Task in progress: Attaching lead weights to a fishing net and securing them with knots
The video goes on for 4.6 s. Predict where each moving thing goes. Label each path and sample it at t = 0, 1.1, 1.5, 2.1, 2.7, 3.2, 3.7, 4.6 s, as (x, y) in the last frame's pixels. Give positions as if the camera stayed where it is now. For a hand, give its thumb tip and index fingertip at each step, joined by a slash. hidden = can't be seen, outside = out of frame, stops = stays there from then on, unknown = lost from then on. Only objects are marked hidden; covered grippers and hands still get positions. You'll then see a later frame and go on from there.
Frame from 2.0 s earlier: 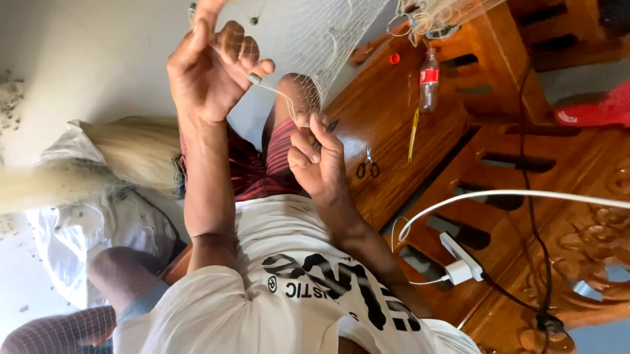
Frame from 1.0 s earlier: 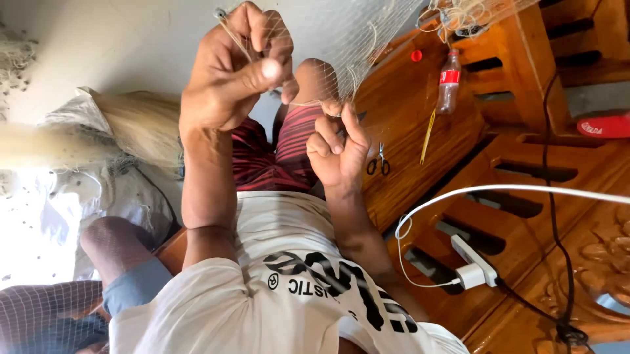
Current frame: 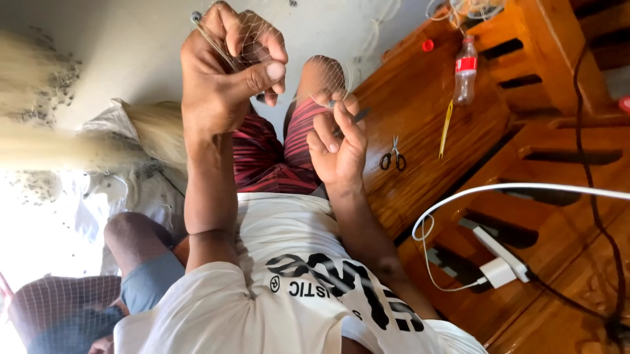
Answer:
fishing net with lead weights: (290, 59) (196, 67) (226, 50) (225, 40) (224, 50) (219, 49) (219, 48) (228, 51)
dark netting needle: (359, 116) hidden hidden hidden (242, 33) hidden hidden (444, 46)
left hand: (289, 70)/(233, 51) (237, 79)/(212, 63) (238, 88)/(218, 51) (243, 65)/(225, 45) (236, 61)/(228, 48) (264, 64)/(216, 52) (262, 57)/(216, 52) (256, 54)/(214, 52)
right hand: (338, 107)/(338, 104) (190, 72)/(160, 51) (263, 25)/(257, 29) (273, 27)/(267, 42) (236, 53)/(230, 52) (241, 47)/(248, 53) (232, 54)/(249, 58) (435, 67)/(441, 34)

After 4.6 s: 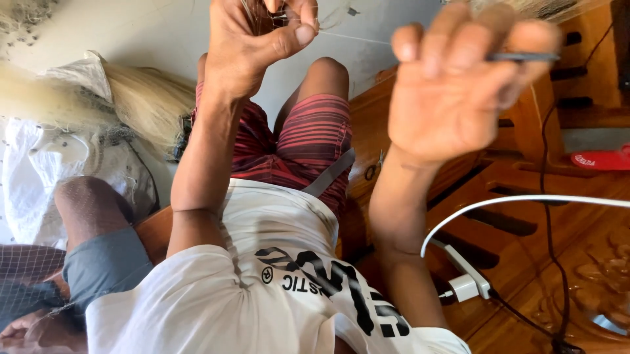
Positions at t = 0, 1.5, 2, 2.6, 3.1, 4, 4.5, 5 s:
fishing net with lead weights: (285, 18) (279, 15) (276, 13) (285, 15) (274, 22) (279, 33) (283, 23) (279, 15)
dark netting needle: (517, 57) (517, 145) (522, 146) (452, 103) (346, 45) (326, 55) (315, 99) (308, 129)
left hand: (312, 28)/(271, 15) (304, 37)/(256, 21) (300, 35)/(253, 22) (303, 40)/(258, 25) (303, 44)/(255, 22) (305, 62)/(271, 36) (302, 55)/(257, 33) (301, 52)/(253, 29)
right hand: (499, 75)/(520, 44) (516, 151)/(536, 136) (521, 152)/(539, 138) (446, 111)/(436, 85) (331, 36)/(329, 23) (308, 79)/(280, 70) (315, 124)/(313, 106) (313, 126)/(332, 87)

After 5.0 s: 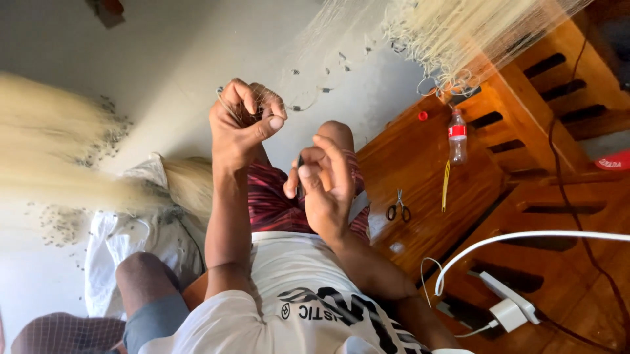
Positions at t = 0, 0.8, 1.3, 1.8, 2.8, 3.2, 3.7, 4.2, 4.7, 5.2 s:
fishing net with lead weights: (266, 101) (274, 100) (266, 100) (268, 102) (271, 101) (273, 102) (275, 103) (289, 118) (289, 116) (282, 113)
dark netting needle: (300, 172) (340, 147) (341, 134) (359, 148) (399, 182) (361, 215) (327, 243) (325, 206) (323, 167) (321, 127)
left hand: (285, 120)/(251, 113) (293, 120)/(262, 113) (286, 117)/(256, 110) (292, 122)/(258, 112) (289, 122)/(259, 114) (286, 119)/(257, 115) (285, 124)/(267, 125) (284, 140)/(280, 132) (293, 134)/(278, 130) (287, 125)/(272, 127)
right hand: (303, 169)/(313, 139) (343, 150)/(344, 123) (353, 142)/(350, 129) (324, 133)/(326, 110) (382, 184)/(364, 183) (360, 236)/(346, 238) (312, 245)/(302, 247) (258, 228)/(247, 225) (278, 198)/(268, 174) (330, 129)/(315, 119)

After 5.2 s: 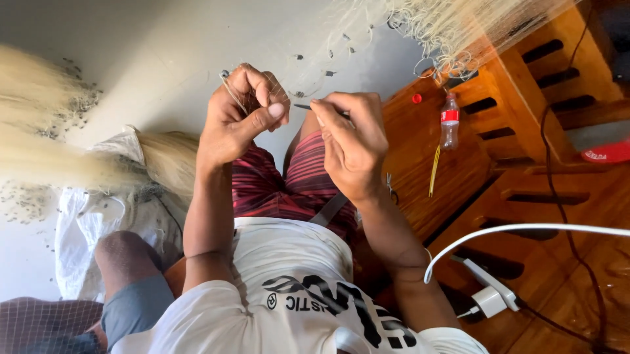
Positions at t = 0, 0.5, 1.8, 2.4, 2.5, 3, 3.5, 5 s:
dark netting needle: (320, 109) (316, 113) (401, 137) (303, 104) (302, 106) (293, 116) hidden (385, 207)
left hand: (281, 105)/(263, 106) (284, 103)/(266, 104) (269, 93)/(252, 94) (271, 95)/(252, 99) (272, 96)/(251, 98) (280, 105)/(260, 105) (285, 111)/(271, 108) (255, 106)/(252, 102)
right hand: (330, 112)/(314, 100) (322, 117)/(313, 106) (395, 139)/(396, 131) (311, 106)/(309, 99) (311, 108)/(309, 99) (303, 121)/(303, 111) (280, 135)/(274, 119) (365, 213)/(360, 207)

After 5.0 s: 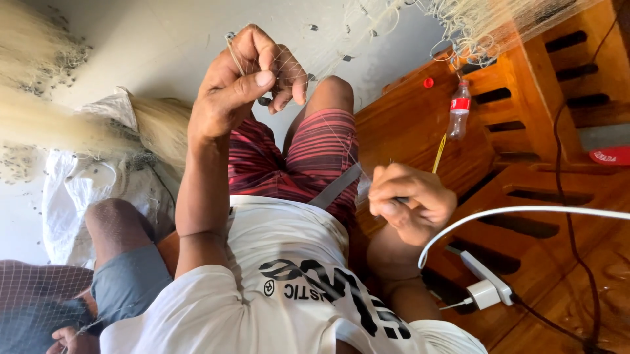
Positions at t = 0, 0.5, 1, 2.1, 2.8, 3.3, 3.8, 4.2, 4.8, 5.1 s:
fishing net with lead weights: (285, 67) (285, 67) (294, 83) (289, 53) (293, 67) (295, 63) (292, 64) (293, 65) (298, 63) (297, 60)
dark netting needle: (402, 200) (450, 201) (504, 202) (344, 77) (325, 92) (280, 179) (347, 149) (373, 123) (462, 133) (424, 159)
left hand: (270, 76)/(265, 72) (272, 74)/(264, 74) (281, 98)/(274, 93) (275, 69)/(267, 70) (289, 80)/(277, 76) (288, 72)/(277, 71) (287, 75)/(275, 75) (288, 77)/(278, 74) (294, 76)/(284, 78) (293, 77)/(283, 79)
right hand: (379, 204)/(374, 197) (429, 208)/(420, 199) (476, 205)/(472, 207) (363, 84)/(351, 67) (324, 100)/(331, 71) (284, 182)/(262, 178) (355, 138)/(379, 83) (384, 115)/(402, 85) (477, 146)/(468, 123) (389, 121)/(385, 112)

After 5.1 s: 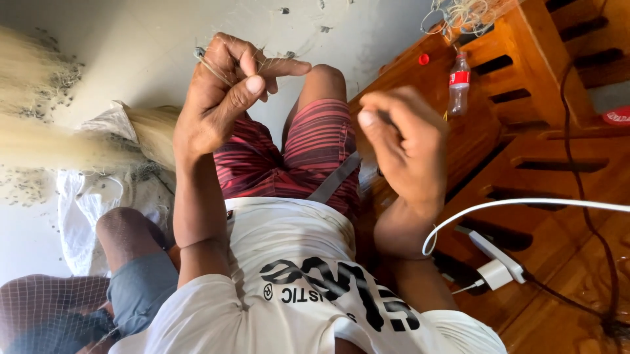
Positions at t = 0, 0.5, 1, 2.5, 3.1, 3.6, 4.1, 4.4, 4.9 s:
fishing net with lead weights: (261, 59) (262, 62) (259, 54) (254, 49) (254, 52) (255, 54) (266, 62) (252, 60) (257, 61)
dark netting needle: (402, 150) (364, 183) (331, 128) (467, 89) (395, 142) (387, 165) (346, 196) (327, 177) (254, 193)
left hand: (258, 78)/(251, 80) (253, 78)/(247, 76) (259, 74)/(247, 76) (251, 66)/(240, 62) (251, 67)/(240, 63) (249, 68)/(241, 67) (268, 75)/(254, 75) (247, 68)/(240, 59) (243, 75)/(247, 72)
right hand: (367, 112)/(364, 102) (342, 183)/(331, 177) (326, 121)/(320, 88) (460, 95)/(444, 75) (376, 146)/(364, 145) (364, 170)/(355, 168) (324, 193)/(317, 199) (305, 179)/(294, 177) (237, 196)/(225, 187)

